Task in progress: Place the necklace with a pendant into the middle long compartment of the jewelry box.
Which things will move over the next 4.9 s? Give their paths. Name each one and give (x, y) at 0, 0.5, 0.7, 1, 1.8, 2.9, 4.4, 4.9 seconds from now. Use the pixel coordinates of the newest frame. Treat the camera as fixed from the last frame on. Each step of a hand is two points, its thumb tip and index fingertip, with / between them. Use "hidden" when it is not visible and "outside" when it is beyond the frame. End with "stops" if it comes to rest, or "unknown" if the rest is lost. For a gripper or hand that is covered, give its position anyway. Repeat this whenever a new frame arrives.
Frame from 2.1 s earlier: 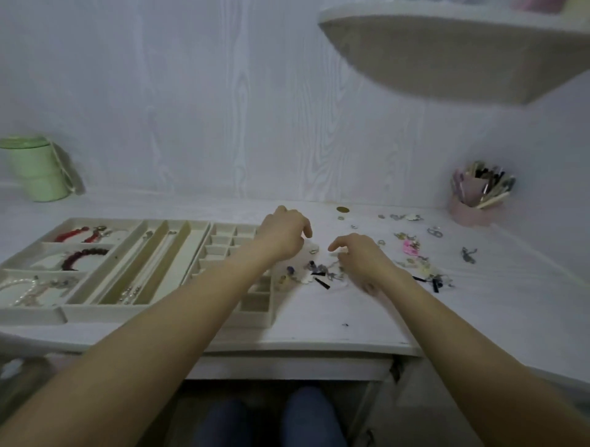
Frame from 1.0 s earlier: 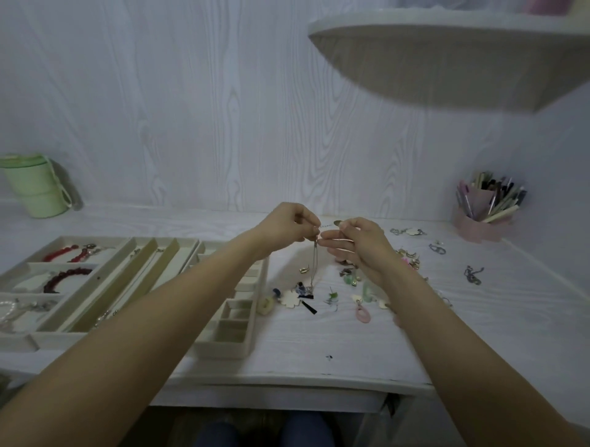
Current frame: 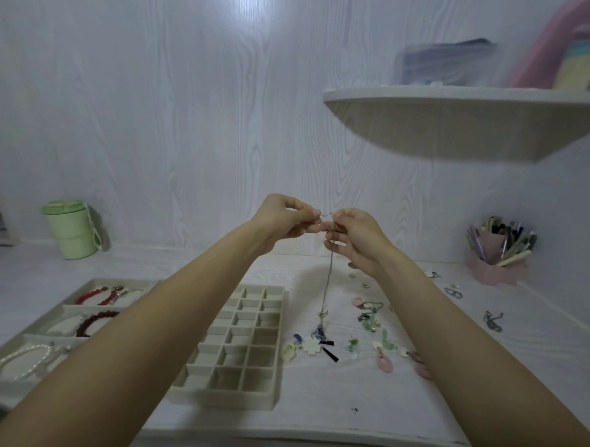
silver chain necklace: (328, 277) (318, 262) (316, 257) (329, 267) (330, 251) (263, 232) (131, 287) (109, 310)
left hand: (318, 213)/(316, 217) (315, 199)/(319, 199) (317, 195)/(323, 198) (316, 199)/(324, 204) (306, 202)/(312, 205) (243, 173)/(248, 177) (102, 209)/(105, 213) (87, 218)/(89, 223)
right hand: (333, 217)/(333, 218) (324, 206)/(315, 210) (329, 196)/(320, 204) (330, 214)/(327, 219) (367, 282)/(352, 282) (267, 249)/(256, 258) (140, 286)/(139, 306) (119, 317)/(116, 335)

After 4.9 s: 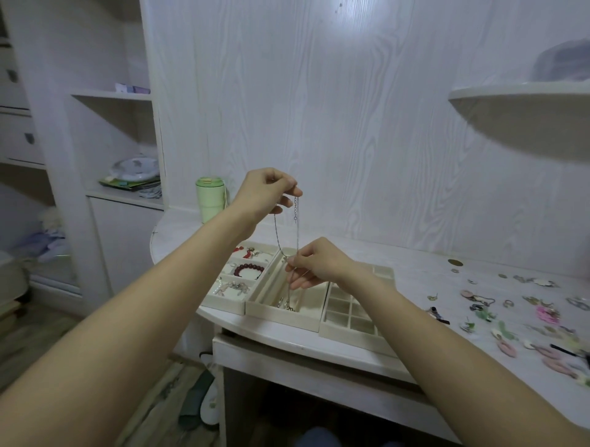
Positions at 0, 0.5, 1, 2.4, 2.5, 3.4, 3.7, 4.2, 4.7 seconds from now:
silver chain necklace: (289, 253) (295, 254) (308, 250) (301, 269) (301, 270) (302, 277) (302, 280) stops
left hand: (290, 180)/(294, 184) (305, 189)/(308, 192) (316, 193)/(318, 196) (311, 223)/(314, 223) (310, 224)/(313, 225) (309, 235)/(313, 238) (309, 237)/(311, 242) (307, 251)/(308, 254) (305, 249)/(306, 252)
right hand: (289, 260)/(288, 273) (295, 265)/(294, 273) (319, 232)/(315, 224) (307, 235)/(306, 236) (307, 238)/(307, 239) (316, 242)/(313, 243) (324, 248)/(323, 255) stops

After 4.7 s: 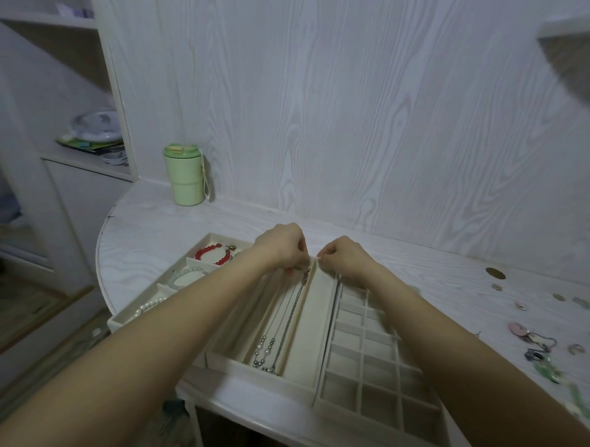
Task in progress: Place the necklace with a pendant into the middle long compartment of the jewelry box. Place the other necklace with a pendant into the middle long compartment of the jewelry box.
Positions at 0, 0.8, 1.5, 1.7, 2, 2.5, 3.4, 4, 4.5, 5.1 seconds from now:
necklace with dark round pendant: (539, 344) (539, 344) (539, 344) (539, 344) (540, 348) (557, 335) outside (545, 268) (399, 245) (299, 279)
left hand: (301, 256)/(303, 260) (309, 260)/(307, 252) (522, 290)/(524, 293) (558, 324)/(557, 323) (537, 323)/(544, 325) (560, 296)/(551, 306) (589, 290)/(573, 269) (521, 219)/(509, 238) (393, 188)/(388, 201) (300, 212)/(314, 222)
right hand: (327, 258)/(326, 262) (332, 257)/(325, 250) (562, 330)/(538, 304) outside/(570, 323) (558, 337)/(559, 337) (578, 319)/(589, 336) outside/(589, 319) (539, 287)/(527, 305) (394, 273)/(390, 283) (302, 324)/(308, 332)

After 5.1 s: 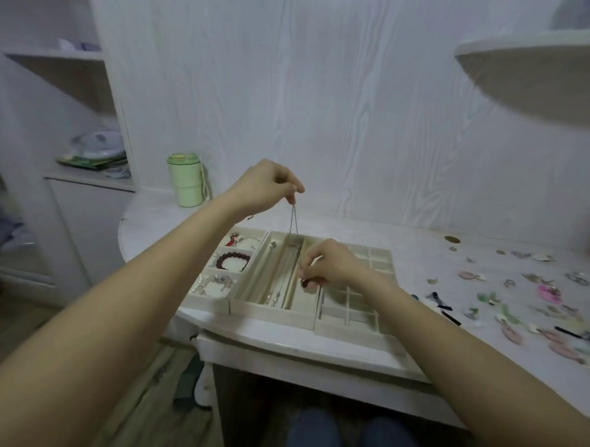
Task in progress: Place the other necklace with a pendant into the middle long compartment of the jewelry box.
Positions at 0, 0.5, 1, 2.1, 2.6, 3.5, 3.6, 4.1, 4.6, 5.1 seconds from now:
necklace with dark round pendant: (296, 235) (300, 257) (300, 260) (306, 269) (304, 264) (301, 276) (302, 276) (301, 282) (300, 286) (298, 289)
left hand: (293, 186)/(304, 193) (307, 204)/(310, 208) (306, 214)/(309, 215) (313, 219)/(314, 214) (306, 210)/(309, 207) (318, 223)/(318, 218) (318, 225)/(318, 221) (314, 231)/(317, 230) (316, 234)/(317, 233) (314, 240)/(316, 244)
right hand: (300, 276)/(306, 278) (294, 303)/(296, 285) (301, 305)/(298, 301) (311, 238)/(308, 233) (306, 248)/(304, 244) (325, 239)/(323, 233) stops

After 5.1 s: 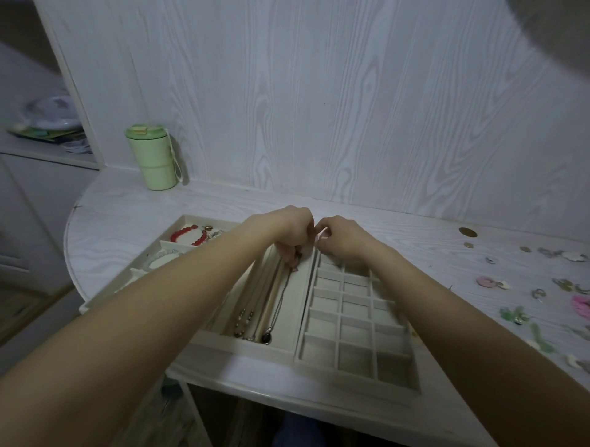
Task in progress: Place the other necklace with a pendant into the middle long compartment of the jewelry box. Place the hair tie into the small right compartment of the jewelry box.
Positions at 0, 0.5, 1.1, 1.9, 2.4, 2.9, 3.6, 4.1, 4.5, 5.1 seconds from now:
thin necklace with small pale pendant: (551, 253) (551, 253) (551, 253) (551, 253) (551, 253) (551, 253) (551, 253) (551, 253) (551, 253) (566, 249)
left hand: (301, 238)/(304, 242) (284, 233)/(288, 243) (286, 257)/(292, 261) (273, 243)/(294, 270) (280, 246)/(301, 260) (277, 248)/(300, 262) (294, 229)/(308, 233) (475, 223)/(472, 226) (547, 233)/(542, 234) (562, 231)/(560, 237)
right hand: (320, 239)/(310, 232) (324, 243)/(299, 248) (311, 241)/(300, 239) (312, 244)/(299, 241) (315, 245)/(300, 243) (317, 244)/(299, 240) (343, 238)/(328, 229) (527, 260)/(505, 234) outside (581, 250)/(573, 255)

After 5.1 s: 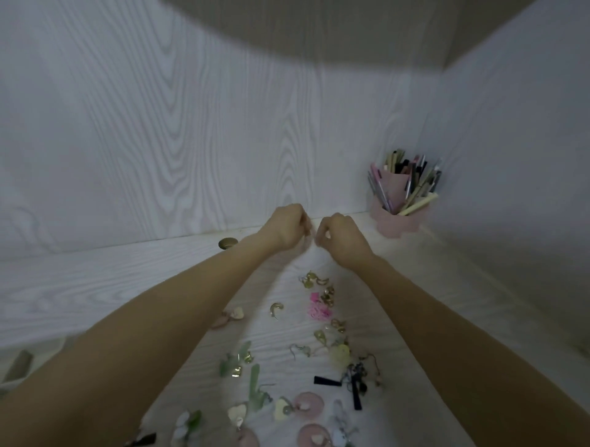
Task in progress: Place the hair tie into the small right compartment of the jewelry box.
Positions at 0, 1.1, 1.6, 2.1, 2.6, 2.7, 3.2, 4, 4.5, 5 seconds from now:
thin necklace with small pale pendant: (312, 237) outside outside outside hidden hidden hidden hidden outside outside
left hand: (301, 221)/(304, 226) outside outside outside unknown
right hand: (324, 233)/(322, 239) outside outside unknown

